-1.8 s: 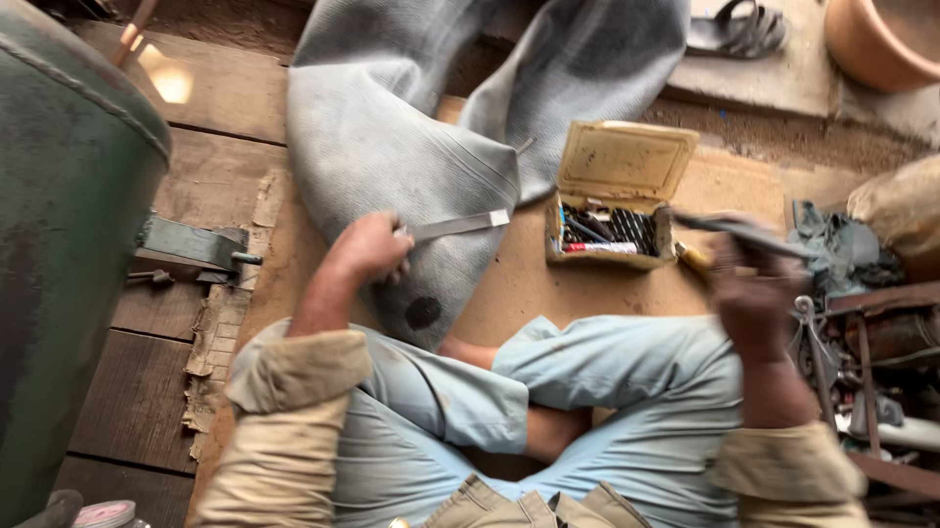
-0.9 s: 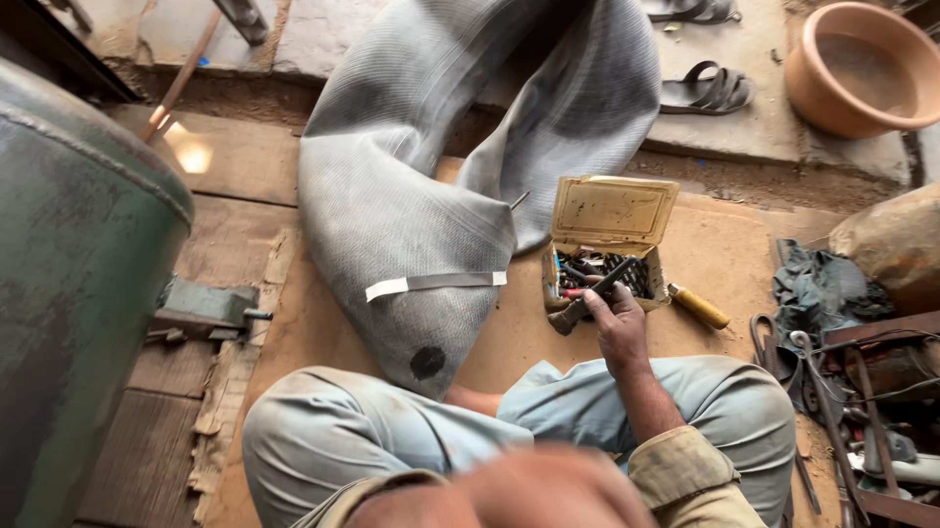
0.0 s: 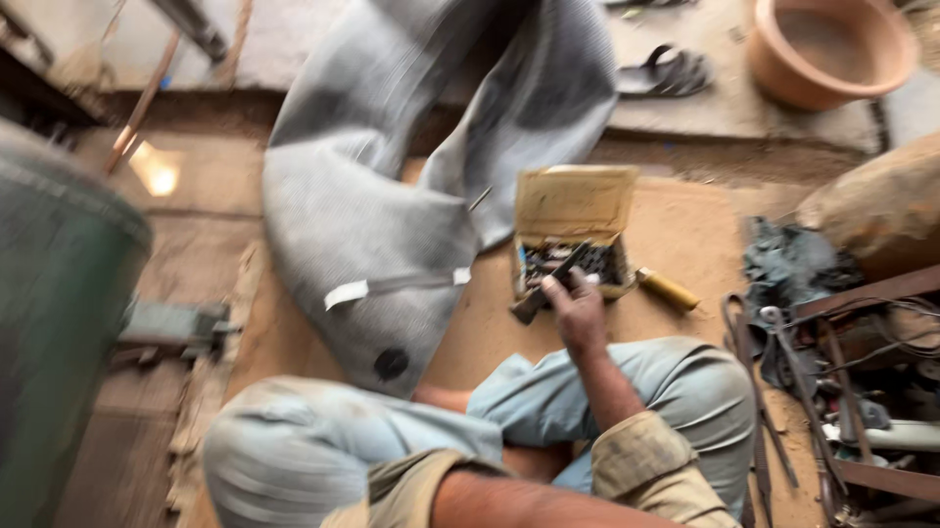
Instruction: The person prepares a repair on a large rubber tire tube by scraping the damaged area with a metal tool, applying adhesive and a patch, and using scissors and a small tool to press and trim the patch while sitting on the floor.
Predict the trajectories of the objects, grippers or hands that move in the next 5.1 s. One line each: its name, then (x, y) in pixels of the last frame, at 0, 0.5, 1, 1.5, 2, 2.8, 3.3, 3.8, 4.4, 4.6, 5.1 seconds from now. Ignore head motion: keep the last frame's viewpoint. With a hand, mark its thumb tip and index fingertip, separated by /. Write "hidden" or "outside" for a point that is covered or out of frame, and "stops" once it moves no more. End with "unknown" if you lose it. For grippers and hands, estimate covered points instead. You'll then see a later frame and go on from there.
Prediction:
dark rubber patch strip with white ends: (399, 283) (399, 283) (399, 283) (378, 280) (374, 287) (371, 293) (361, 290) (371, 292) (372, 286) (360, 283) (372, 284)
black-handled brush: (551, 283) (535, 290) (549, 289) (499, 269) (416, 260) (412, 275) (429, 268) (445, 271) (456, 262) (434, 260) (451, 261)
left hand: (702, 467)/(708, 392) (619, 459)/(645, 396) (343, 279)/(330, 268) (360, 298)/(343, 277) (362, 300)/(350, 292) (348, 294)/(349, 289) (347, 294)/(347, 288) (349, 291)/(342, 284) stops
right hand: (547, 278)/(543, 265) (535, 287)/(533, 276) (532, 291)/(529, 282) (489, 268)/(481, 257) (408, 255)/(404, 252) (404, 268)/(402, 265) (415, 262)/(415, 260) (428, 264)/(429, 262) (441, 260)/(441, 261) (423, 257)/(422, 258) (438, 256)/(438, 255)

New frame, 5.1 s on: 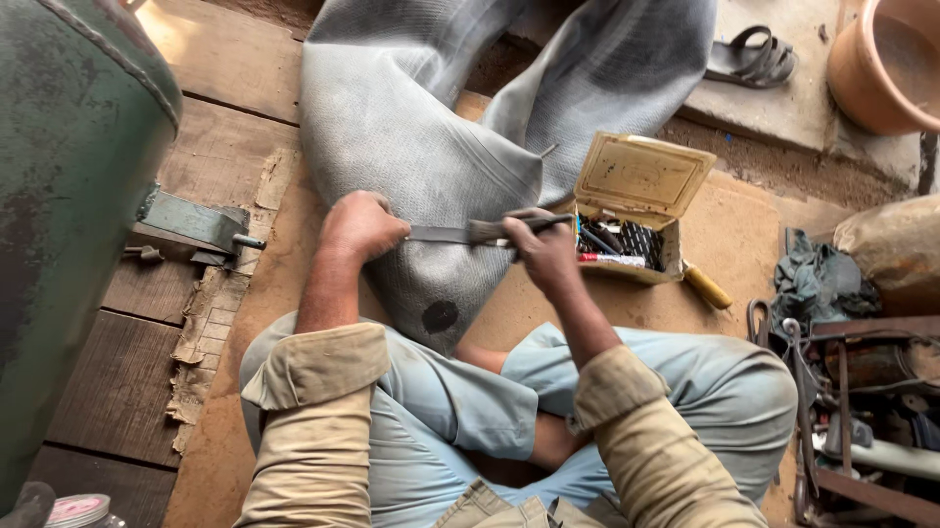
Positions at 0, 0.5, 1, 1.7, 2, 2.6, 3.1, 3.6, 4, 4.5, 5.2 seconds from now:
dark rubber patch strip with white ends: (452, 235) (450, 243) (451, 238) (443, 233) (443, 237) (441, 235) (446, 241) (447, 238) (447, 238) (441, 235) (415, 234)
black-handled brush: (519, 226) (551, 237) (542, 232) (458, 234) (465, 232) (497, 235) (528, 245) (527, 235) (514, 231) (492, 238) (558, 272)
left hand: (400, 230)/(392, 221) (397, 233)/(388, 221) (396, 230)/(389, 220) (401, 226)/(397, 215) (402, 226)/(400, 216) (397, 230)/(390, 215) (391, 229)/(385, 215) (394, 228)/(385, 217) (391, 227)/(385, 219) (398, 224)/(389, 209) (464, 235)/(480, 223)
right hand: (508, 218)/(504, 217) (527, 225)/(525, 223) (526, 231)/(522, 223) (451, 242)/(455, 231) (461, 237)/(462, 228) (488, 238)/(486, 232) (509, 237)/(508, 238) (514, 235)/(517, 240) (498, 232)/(502, 233) (484, 236)/(486, 236) (546, 266)/(545, 263)

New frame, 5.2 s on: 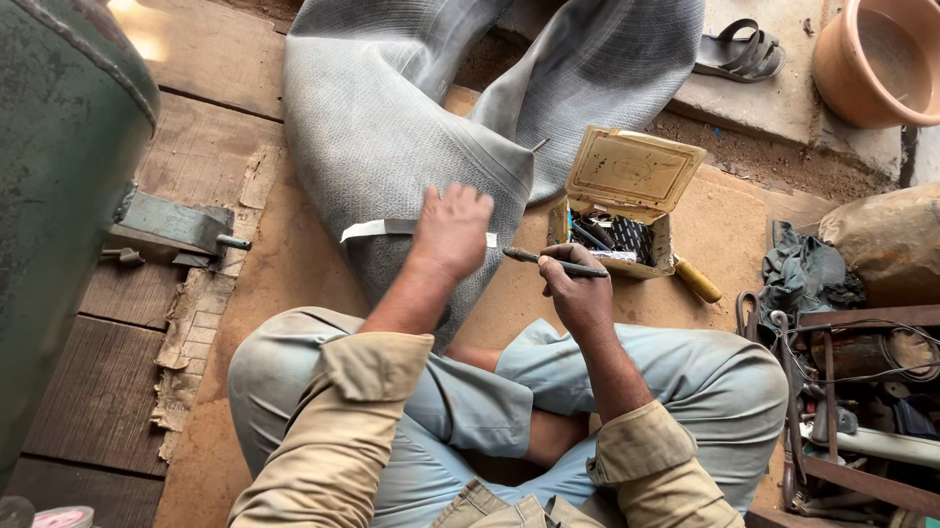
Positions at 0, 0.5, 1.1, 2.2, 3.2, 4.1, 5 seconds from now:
dark rubber patch strip with white ends: (408, 226) (457, 258) (444, 221) (450, 227) (444, 238) (450, 234) (450, 230)
black-handled brush: (555, 264) (569, 253) (472, 202) (492, 213) (485, 220) (518, 222) (526, 237)
left hand: (459, 227)/(475, 214) (479, 201)/(465, 196) (400, 189)/(397, 195) (406, 184)/(405, 199) (402, 192)/(395, 201) (393, 188)/(383, 184) (392, 188)/(379, 183)
right hand: (543, 258)/(542, 255) (552, 249)/(553, 242) (459, 208)/(455, 193) (481, 216)/(473, 206) (478, 224)/(470, 216) (511, 221)/(499, 214) (519, 230)/(510, 225)

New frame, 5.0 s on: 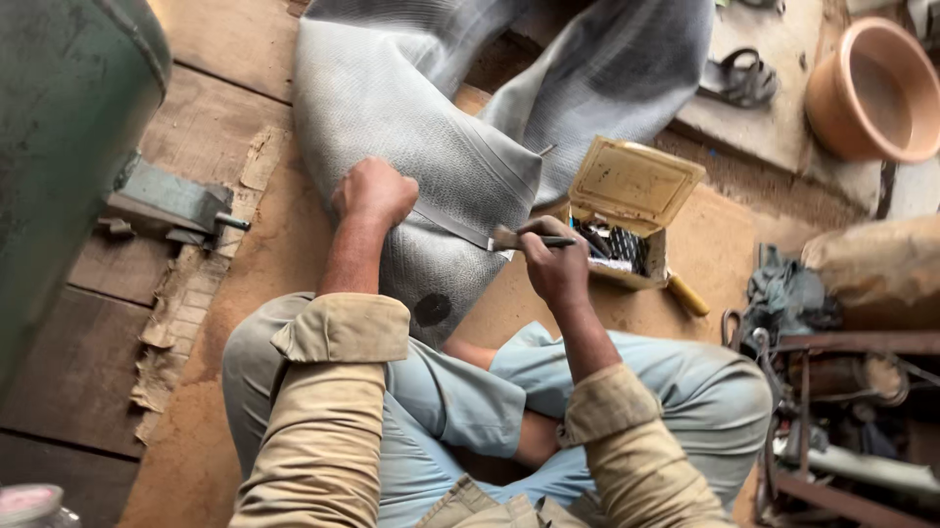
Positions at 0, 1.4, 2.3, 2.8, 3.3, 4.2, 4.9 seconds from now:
dark rubber patch strip with white ends: (455, 227) (464, 216) (461, 219) (449, 198) (448, 198) (450, 202) (455, 208)
black-handled brush: (532, 241) (534, 212) (499, 208) (523, 212) (491, 251) (523, 224) (537, 238)
left hand: (402, 181)/(388, 175) (424, 173)/(428, 177) (427, 176)/(431, 177) (428, 172)/(434, 181) (428, 176)/(437, 184) (443, 181)/(450, 186) (425, 175)/(435, 189)
right hand: (526, 233)/(517, 228) (552, 213)/(543, 208) (504, 204)/(505, 194) (510, 207)/(514, 200) (488, 266)/(480, 249) (523, 220)/(517, 213) (539, 230)/(533, 225)

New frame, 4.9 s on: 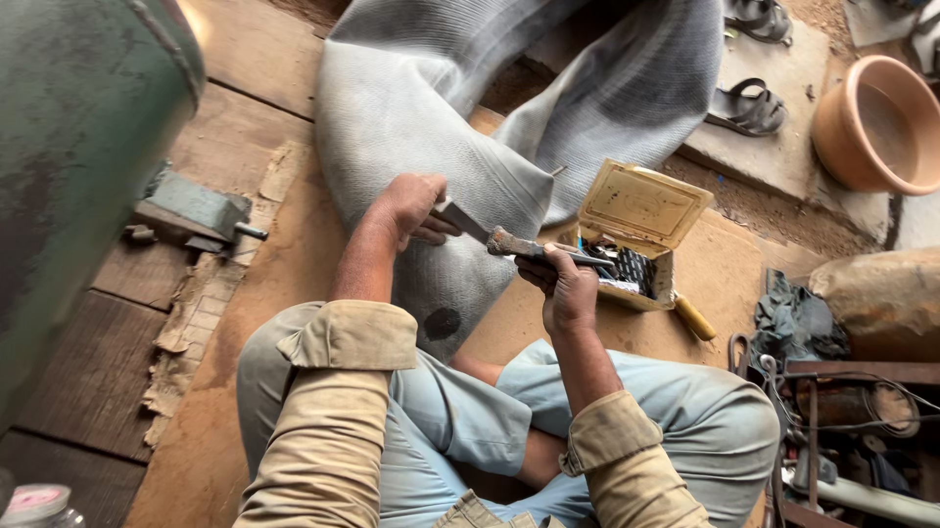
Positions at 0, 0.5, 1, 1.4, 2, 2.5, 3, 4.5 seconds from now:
dark rubber patch strip with white ends: (468, 223) (458, 237) (468, 243) (473, 239) (479, 247) (487, 249) (474, 241) (476, 241)
black-handled brush: (548, 254) (508, 237) (528, 231) (553, 248) (537, 237) (528, 224) (574, 249) (567, 243)
left hand: (440, 190)/(449, 204) (429, 202)/(430, 201) (426, 205)/(433, 207) (431, 207)/(440, 206) (443, 215)/(442, 214) (438, 215)/(437, 211) (421, 205)/(418, 200) (426, 211)/(421, 207)
right hand: (550, 246)/(544, 241) (513, 228)/(506, 232) (530, 225)/(528, 228) (550, 238)/(546, 245) (538, 228)/(535, 234) (528, 219)/(527, 225) (572, 241)/(572, 246) (563, 238)/(563, 243)

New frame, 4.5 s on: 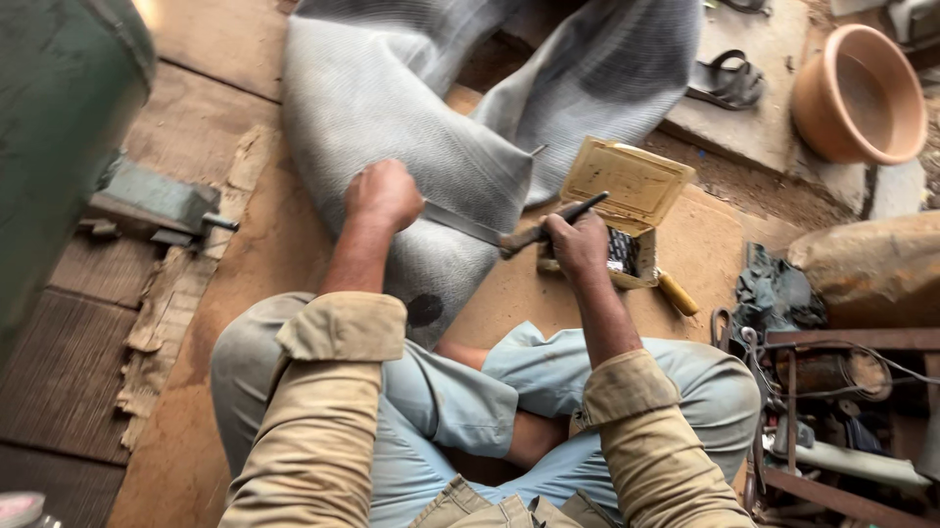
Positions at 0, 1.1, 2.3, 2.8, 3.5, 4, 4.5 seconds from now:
dark rubber patch strip with white ends: (461, 224) (461, 223) (443, 185) (467, 203) (511, 238) (505, 252) (494, 236)
black-handled brush: (554, 224) (571, 233) (800, 402) (786, 450) hidden hidden hidden
left hand: (408, 194)/(403, 190) (397, 193)/(394, 189) (403, 211)/(394, 208) unknown
right hand: (549, 219)/(549, 225) (560, 223)/(560, 225) (799, 380)/(791, 381) (813, 434)/(797, 435) (678, 290)/(673, 277) (514, 250)/(514, 225) (518, 258)/(523, 249)

